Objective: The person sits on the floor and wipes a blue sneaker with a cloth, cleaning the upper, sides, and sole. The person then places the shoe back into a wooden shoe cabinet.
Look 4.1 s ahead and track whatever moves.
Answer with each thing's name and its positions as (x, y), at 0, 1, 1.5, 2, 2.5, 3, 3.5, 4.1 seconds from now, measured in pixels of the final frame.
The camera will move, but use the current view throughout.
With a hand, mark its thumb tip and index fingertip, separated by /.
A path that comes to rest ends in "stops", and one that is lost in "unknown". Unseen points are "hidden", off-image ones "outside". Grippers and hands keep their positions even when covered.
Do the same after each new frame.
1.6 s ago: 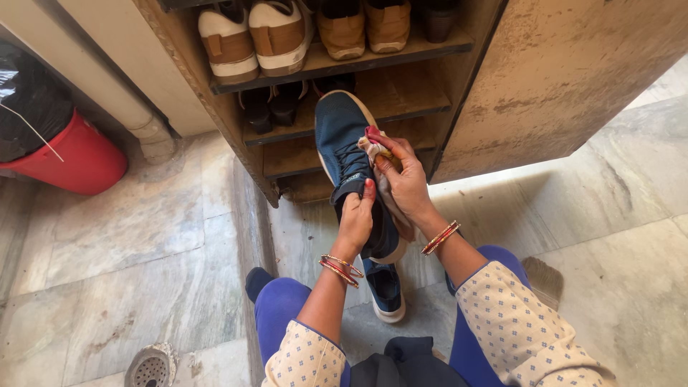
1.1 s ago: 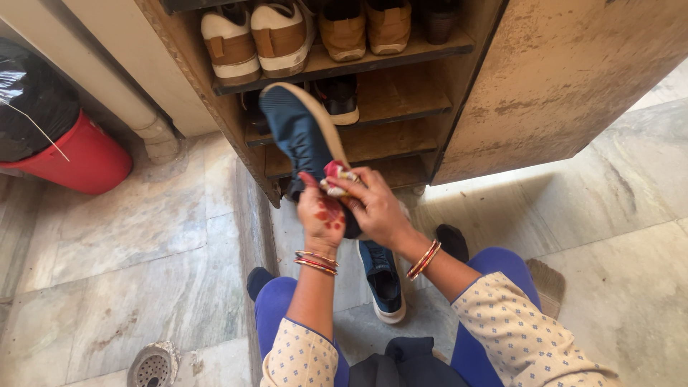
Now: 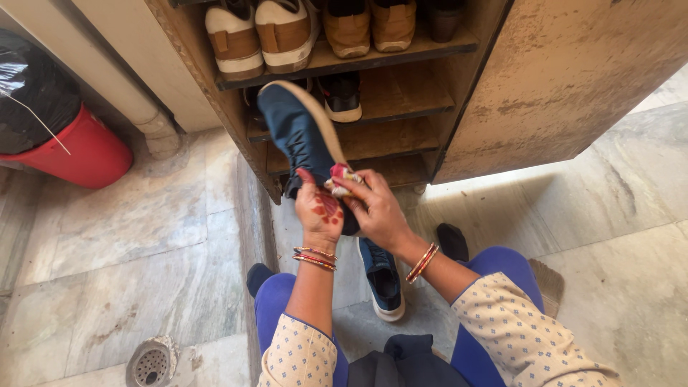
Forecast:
blue sneaker with white sole: (310, 151) (336, 160) (338, 164) (363, 195) (384, 225) (377, 224) (338, 208) (351, 188)
pink and white patterned cloth: (342, 180) (356, 171) (362, 184) (386, 176) (382, 180) (369, 187) (395, 179) (357, 174)
left hand: (298, 171)/(323, 163) (323, 171)/(349, 161) (338, 167)/(365, 169) (401, 210)/(403, 205) (391, 205)/(393, 210) (370, 194)/(373, 208) (352, 186)/(360, 186) (337, 177)/(345, 169)
right hand: (347, 200)/(337, 178) (354, 189)/(347, 167) (358, 192)/(357, 169) (382, 180)/(377, 165) (375, 177)/(378, 175) (365, 182)/(372, 186) (354, 191)/(352, 166) (372, 203)/(357, 174)

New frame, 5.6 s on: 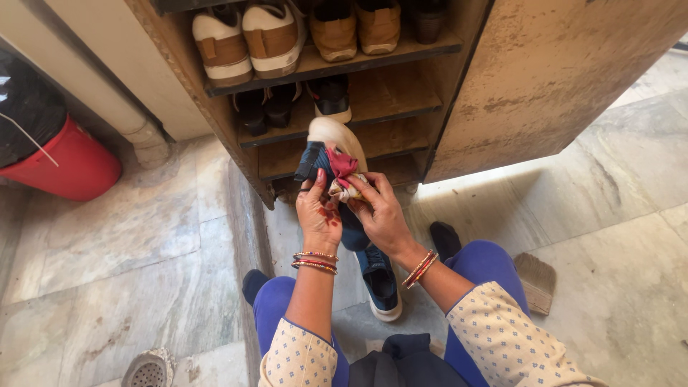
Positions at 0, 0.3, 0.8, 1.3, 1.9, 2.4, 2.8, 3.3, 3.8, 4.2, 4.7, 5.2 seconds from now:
blue sneaker with white sole: (333, 172) (349, 191) (345, 185) (332, 175) (362, 191) (365, 213) (365, 192) (340, 178) (324, 173) (352, 185) (351, 216) (333, 216)
pink and white patterned cloth: (346, 175) (354, 169) (349, 174) (354, 197) (367, 179) (381, 169) (365, 174) (347, 184) (351, 194) (360, 190) (395, 166) (376, 172)
left hand: (319, 170)/(322, 164) (338, 172)/(341, 170) (322, 173)/(335, 165) (292, 174)/(310, 161) (340, 174)/(350, 175) (374, 185)/(375, 174) (355, 182)/(360, 170) (315, 172)/(322, 166) (290, 178)/(295, 174) (332, 171)/(349, 169) (365, 181)/(367, 181) (352, 178)/(360, 181)
right hand: (349, 202)/(347, 176) (363, 193)/(355, 169) (361, 195)/(354, 166) (359, 214)/(359, 193) (370, 199)/(363, 172) (382, 182)/(375, 162) (361, 191)/(358, 163) (361, 204)/(347, 175) (360, 206)/(356, 190) (369, 204)/(355, 181) (390, 169)/(409, 146) (366, 185)/(376, 154)

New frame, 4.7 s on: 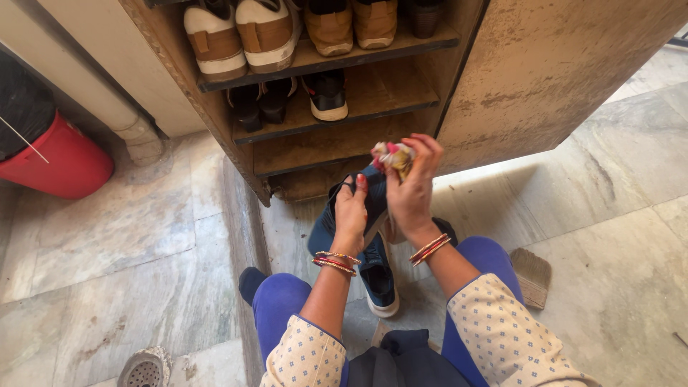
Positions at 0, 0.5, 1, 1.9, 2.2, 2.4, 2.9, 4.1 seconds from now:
blue sneaker with white sole: (348, 212) (330, 212) (316, 213) (322, 217) (345, 220) (364, 224) (341, 225) (352, 228)
pink and white patterned cloth: (392, 160) (373, 166) (384, 221) (389, 237) (397, 234) (397, 230) (384, 240) (388, 213)
left hand: (362, 176)/(364, 176) (349, 174)/(357, 176) (351, 169)/(348, 172) (360, 174)/(353, 201) (362, 180)/(361, 208) (353, 179)/(362, 203) (368, 181)/(349, 205) (373, 194)/(363, 187)
right hand: (387, 164)/(406, 140) (363, 180)/(373, 149) (371, 182)/(360, 161) (365, 192)/(360, 176) (365, 192)/(356, 180) (366, 191)/(360, 178) (365, 203)/(360, 195) (375, 183)/(372, 170)

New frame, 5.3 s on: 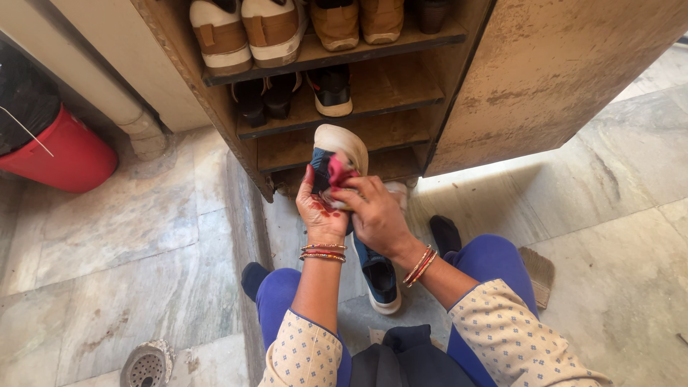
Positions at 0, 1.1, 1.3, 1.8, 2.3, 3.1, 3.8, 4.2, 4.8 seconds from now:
blue sneaker with white sole: (340, 172) (325, 205) (324, 202) (330, 205) (343, 205) (349, 172) (332, 167) (331, 164) (342, 172)
pink and white patterned cloth: (344, 177) (378, 179) (384, 176) (371, 172) (375, 175) (359, 182) (354, 184) (365, 212) (371, 206)
left hand: (306, 167)/(325, 159) (362, 172)/(365, 193) (375, 182)/(368, 203) (363, 172)/(368, 195) (356, 171)/(370, 172) (323, 168)/(352, 164) (298, 169)/(326, 157) (296, 172)/(313, 160) (308, 168)/(331, 162)
right hand: (353, 211)/(336, 193) (386, 182)/(376, 166) (393, 176)/(383, 162) (370, 178)/(367, 159) (375, 178)/(365, 163) (358, 205)/(350, 197) (355, 197)/(352, 186) (365, 196)/(366, 183) (370, 187)/(368, 177)

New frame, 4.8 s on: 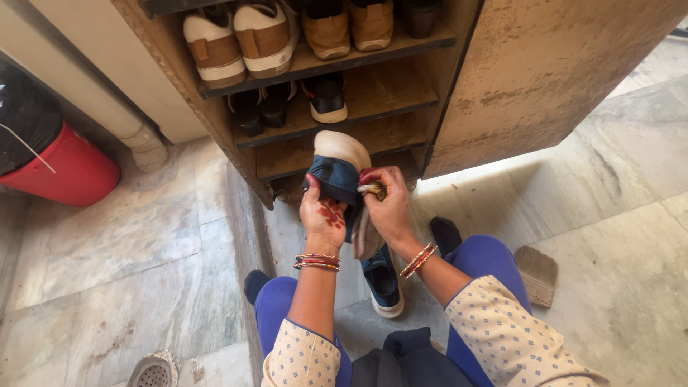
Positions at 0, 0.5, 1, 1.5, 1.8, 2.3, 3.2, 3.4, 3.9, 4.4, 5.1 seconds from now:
blue sneaker with white sole: (340, 177) (341, 205) (337, 210) (361, 206) (366, 210) (369, 207) (367, 196) (368, 195) (361, 180) (330, 164) (381, 163)
pink and white patterned cloth: (369, 210) (363, 184) (406, 227) (408, 233) (412, 234) (415, 234) (411, 230) (412, 229) (407, 221) (372, 216) (413, 174)
left hand: (306, 174)/(328, 168) (348, 173)/(360, 175) (386, 208)/(382, 215) (394, 237)/(391, 233) (395, 237)/(389, 235) (396, 227)/(381, 239) (397, 205)/(374, 217) (383, 189)/(371, 195) (362, 182)/(382, 194) (327, 176)/(342, 174) (376, 185)/(386, 184)
right hand: (367, 191)/(365, 182) (368, 197)/(358, 180) (382, 191)/(372, 181) (379, 195)/(378, 184) (384, 201)/(379, 188) (392, 198)/(387, 185) (393, 190)/(387, 176) (392, 189)/(388, 175) (389, 183)/(384, 170) (359, 197)/(358, 182) (409, 160)/(423, 151)

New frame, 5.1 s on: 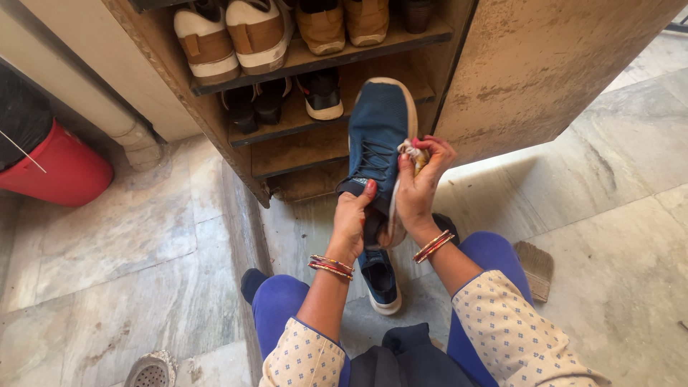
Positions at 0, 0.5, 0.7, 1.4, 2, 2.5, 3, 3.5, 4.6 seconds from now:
blue sneaker with white sole: (376, 159) (324, 149) (332, 145) (367, 163) (368, 158) (381, 173) (382, 186) (376, 176) (369, 184)
pink and white patterned cloth: (409, 170) (351, 187) (356, 186) (396, 165) (379, 174) (426, 165) (447, 184) (439, 186) (457, 173)
left hand: (371, 181)/(382, 180) (310, 173)/(331, 165) (314, 176)/(334, 167) (354, 177)/(366, 171) (345, 171)/(359, 164) (380, 183)/(391, 188) (399, 196)/(387, 212) (377, 183)/(378, 191) (389, 195)/(388, 207)
right hand: (405, 156)/(419, 146) (355, 197)/(348, 173) (361, 198)/(352, 180) (399, 159)/(395, 145) (380, 181)/(376, 169) (430, 143)/(432, 132) (467, 136)/(462, 127) (442, 135)/(446, 125) (461, 129)/(472, 113)

